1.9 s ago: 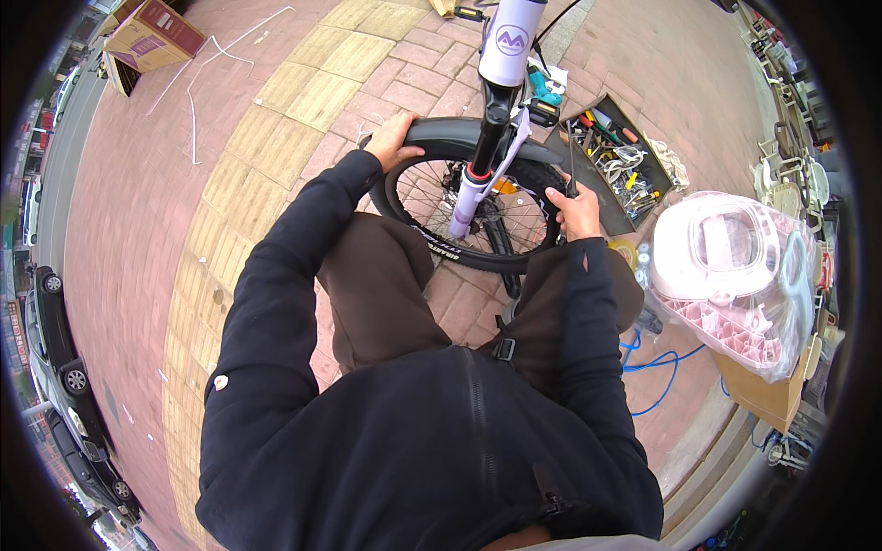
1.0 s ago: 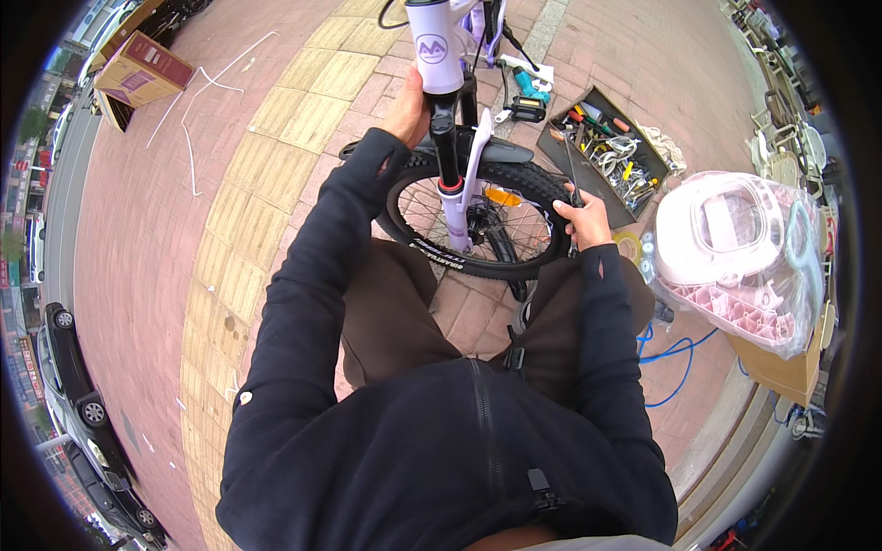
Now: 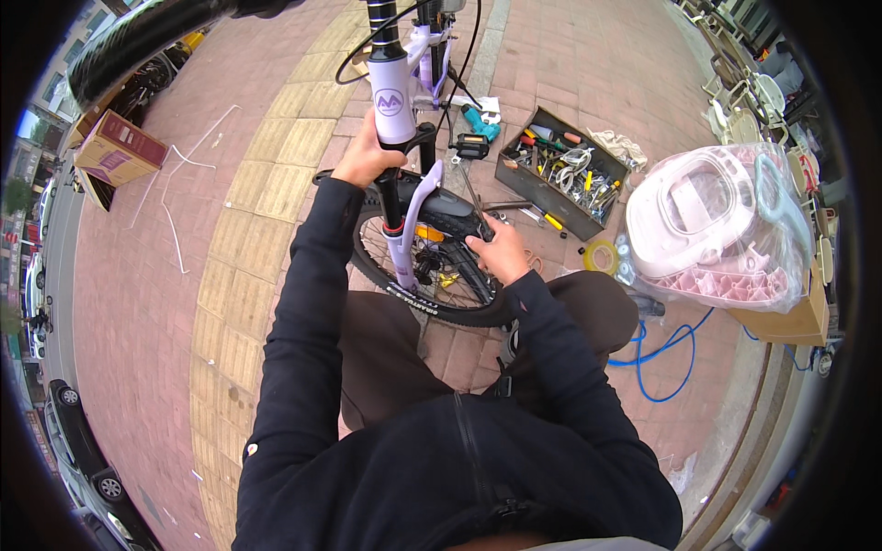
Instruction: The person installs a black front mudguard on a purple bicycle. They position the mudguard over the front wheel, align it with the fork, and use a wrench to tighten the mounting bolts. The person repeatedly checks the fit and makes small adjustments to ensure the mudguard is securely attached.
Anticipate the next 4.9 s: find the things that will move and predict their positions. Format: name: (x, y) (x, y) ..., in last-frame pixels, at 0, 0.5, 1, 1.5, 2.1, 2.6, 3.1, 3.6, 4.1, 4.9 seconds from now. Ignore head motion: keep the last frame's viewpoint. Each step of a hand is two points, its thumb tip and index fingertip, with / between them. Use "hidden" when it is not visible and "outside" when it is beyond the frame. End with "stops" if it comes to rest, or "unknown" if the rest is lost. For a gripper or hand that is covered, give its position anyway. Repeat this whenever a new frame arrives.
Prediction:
purple bicycle: (394, 186) (389, 188) (384, 190) (384, 190) (384, 190) (416, 193) (436, 195) (440, 186) (427, 191) (399, 197)
screwdriver with reddish handle: (485, 227) (511, 214) (534, 140) (497, 126) (516, 141) (521, 238) (545, 246) (557, 245) (542, 247) (518, 246)
silver wrench: (514, 262) (499, 259) (500, 167) (451, 168) (412, 157) (375, 148) (370, 156) (388, 155) (426, 140) (415, 144)
left hand: (403, 158)/(392, 109) (404, 157)/(387, 105) (383, 151)/(366, 125) (398, 167)/(389, 153) (416, 177)/(419, 174) (386, 164)/(403, 153) (392, 157)/(387, 156) (396, 151)/(388, 149) (429, 146)/(418, 137) (413, 137)/(413, 139)
right hand: (469, 240)/(480, 214) (493, 219)/(488, 214) (518, 127)/(495, 142) (470, 133)/(453, 121) (474, 158)/(462, 131) (498, 251)/(508, 230) (522, 259)/(527, 238) (533, 259)/(540, 237) (520, 259)/(526, 240) (502, 257)/(514, 236)

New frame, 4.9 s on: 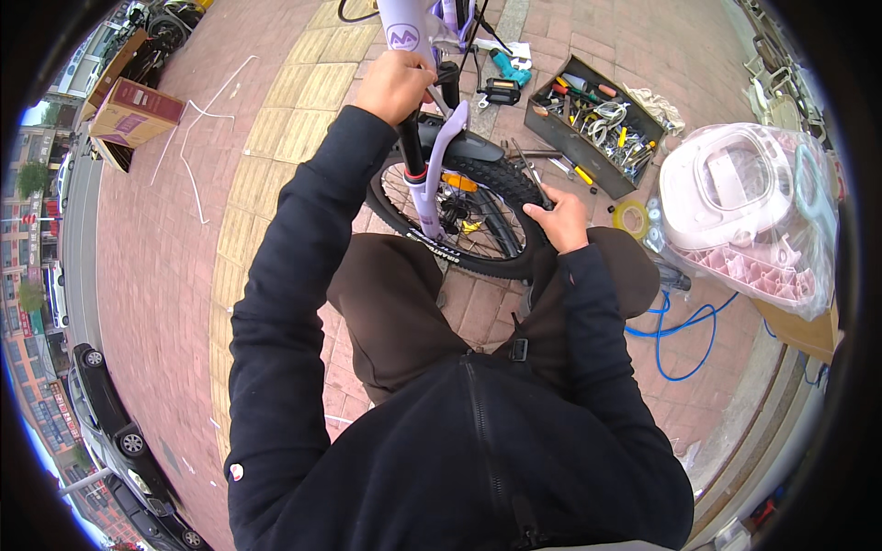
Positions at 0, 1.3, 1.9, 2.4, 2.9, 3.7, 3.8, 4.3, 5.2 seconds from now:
screwdriver with reddish handle: (544, 197) (558, 193) (547, 176) (539, 171) (538, 162) stops
silver wrench: (434, 83) (450, 81) (444, 64) (447, 63) (445, 62) (448, 66) (448, 62) (450, 65) (454, 72)
left hand: (431, 75)/(432, 78) (457, 75)/(443, 88) (451, 70)/(438, 84) (456, 61)/(443, 87) (455, 59)/(447, 84) (456, 61)/(450, 91) stops
right hand: (527, 208)/(541, 186) (548, 201)/(548, 181) (554, 198)/(552, 169) (547, 194)/(545, 167) (550, 180)/(550, 159) (547, 169)/(547, 160) (548, 172)/(551, 156) (545, 168)/(546, 147) (542, 164)/(545, 151)

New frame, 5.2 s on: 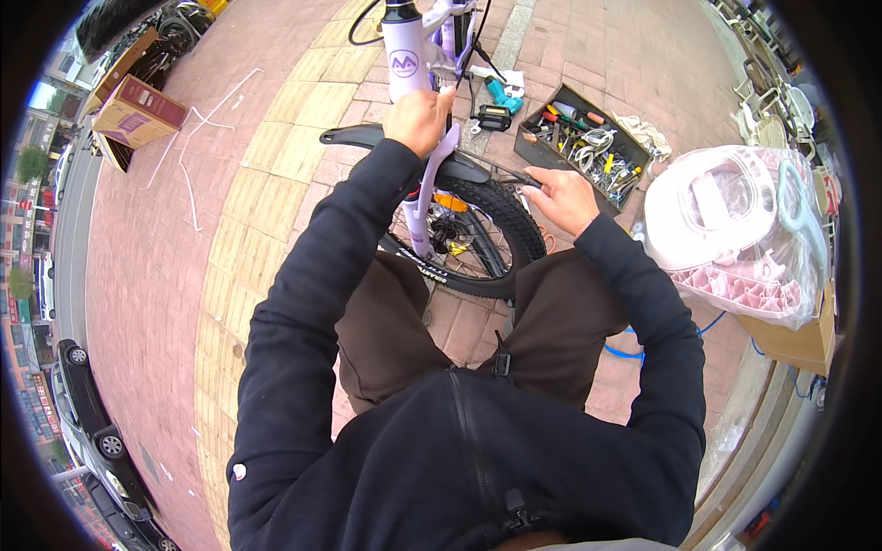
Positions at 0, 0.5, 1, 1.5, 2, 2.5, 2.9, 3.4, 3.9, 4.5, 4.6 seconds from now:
screwdriver with reddish handle: (525, 178) (529, 181) (529, 180) (538, 182) (537, 183) (533, 179) (554, 183) (555, 188) (548, 186) stops
left hand: (454, 90)/(443, 114) (468, 96)/(454, 117) (473, 96)/(458, 117) (476, 98)/(460, 119) (477, 99)/(457, 122) (483, 101)/(460, 123) (473, 107)/(460, 113) (496, 97)/(480, 109) (486, 80)/(464, 114) stops
right hand: (528, 186)/(531, 173) (535, 184)/(534, 177) (532, 181)/(543, 196) (540, 202)/(547, 197) (541, 202)/(545, 198) (533, 192)/(539, 188) (534, 198)/(532, 188) (544, 201)/(544, 187) (547, 195)/(550, 177) (548, 205)/(546, 187) (550, 199)/(548, 179)

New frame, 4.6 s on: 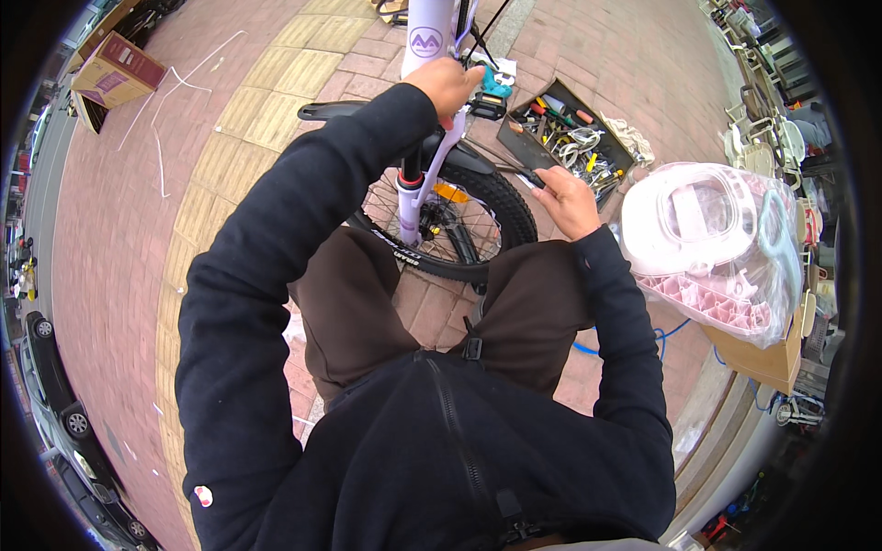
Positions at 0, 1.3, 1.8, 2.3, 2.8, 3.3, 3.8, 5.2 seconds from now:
purple bicycle: (416, 145) (416, 145) (416, 145) (416, 145) (416, 145) (416, 145) (435, 144) (434, 139)
black front mudguard: (441, 149) (441, 149) (441, 149) (441, 149) (441, 149) (441, 149) (420, 131) (405, 124)
screwdriver with reddish handle: (532, 178) (528, 169) (521, 172) (538, 176) (579, 198) (553, 188) (533, 182) (523, 176)
silver wrench: hidden hidden hidden (487, 99) (493, 192) (516, 222) (527, 239) (518, 236)
left hand: (485, 71)/(457, 102) (485, 74)/(462, 103) (484, 74)/(458, 107) (489, 97)/(461, 104) (510, 187)/(512, 172) (510, 255)/(517, 214) (420, 156)/(443, 118) (375, 79)/(385, 59)
right hand: (536, 193)/(536, 173) (534, 181)/(539, 173) (517, 185)/(524, 178) (516, 190)/(518, 173) (552, 195)/(539, 159) (537, 196)/(533, 180) (507, 194)/(524, 171) (500, 190)/(510, 190)

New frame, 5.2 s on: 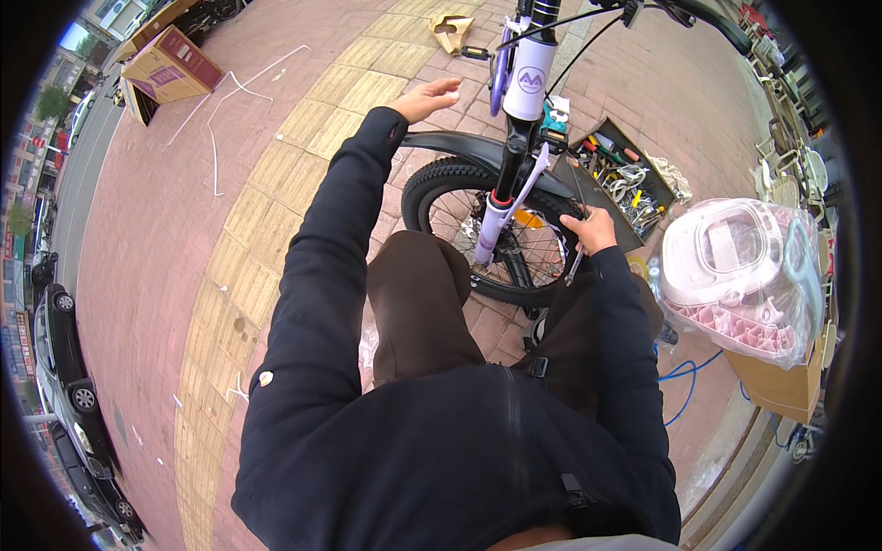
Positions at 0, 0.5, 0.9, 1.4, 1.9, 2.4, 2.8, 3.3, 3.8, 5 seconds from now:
purple bicycle: (514, 165) (513, 168) (512, 166) (511, 169) (501, 161) (491, 163) (486, 164) (492, 159) (492, 161) (479, 169)
black front mudguard: (482, 150) (484, 159) (486, 166) (484, 158) (490, 156) (490, 156) (490, 156) (488, 155) (489, 158) (513, 172)
screwdriver with reddish handle: (583, 207) (586, 212) (585, 208) (586, 213) (587, 235) (507, 302) (515, 294) (531, 287) (529, 285) (582, 254)
silver wrench: (576, 262) (575, 265) (573, 258) (580, 265) (576, 288) (511, 351) (505, 347) (510, 328) (508, 323) (556, 300)
left hand: (460, 105)/(465, 87) (472, 151)/(468, 142) (471, 156)/(465, 147) (466, 149)/(454, 136) (469, 171)/(482, 170) (430, 145)/(453, 153) (428, 142)/(454, 154) (466, 124)/(466, 141) (478, 127)/(477, 142) (487, 166)/(474, 152)
right hand: (563, 218)/(571, 218) (566, 218)/(573, 214) (563, 216)/(572, 212) (571, 219)/(579, 209) (569, 237)/(575, 252) (495, 308)/(500, 300) (495, 297)/(493, 298) (506, 288)/(500, 286) (502, 287)/(501, 288) (562, 255)/(560, 251)

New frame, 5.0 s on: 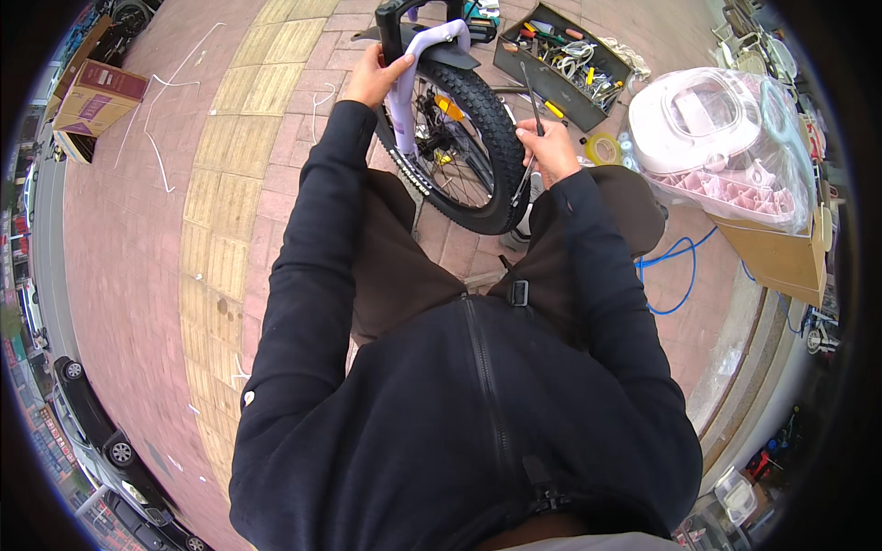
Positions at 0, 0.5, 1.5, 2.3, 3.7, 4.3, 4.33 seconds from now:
purple bicycle: (402, 62) (424, 53) (424, 44) stops
screwdriver with reddish handle: (539, 125) (562, 102) (569, 11) (563, 91) (593, 103) (560, 102) (564, 100)
silver wrench: (524, 179) (544, 149) (503, 49) (431, 15) hidden hidden hidden
left hand: (411, 57)/(397, 51) (436, 73)/(417, 70) (414, 23)/(414, 25) (420, 8)/(443, 10) outside outside/(441, 5) outside/(439, 4)
right hand: (517, 130)/(515, 128) (545, 109)/(539, 105) outside (573, 60)/(545, 53) (588, 107)/(579, 96) (573, 118)/(565, 91) (577, 114)/(568, 90)

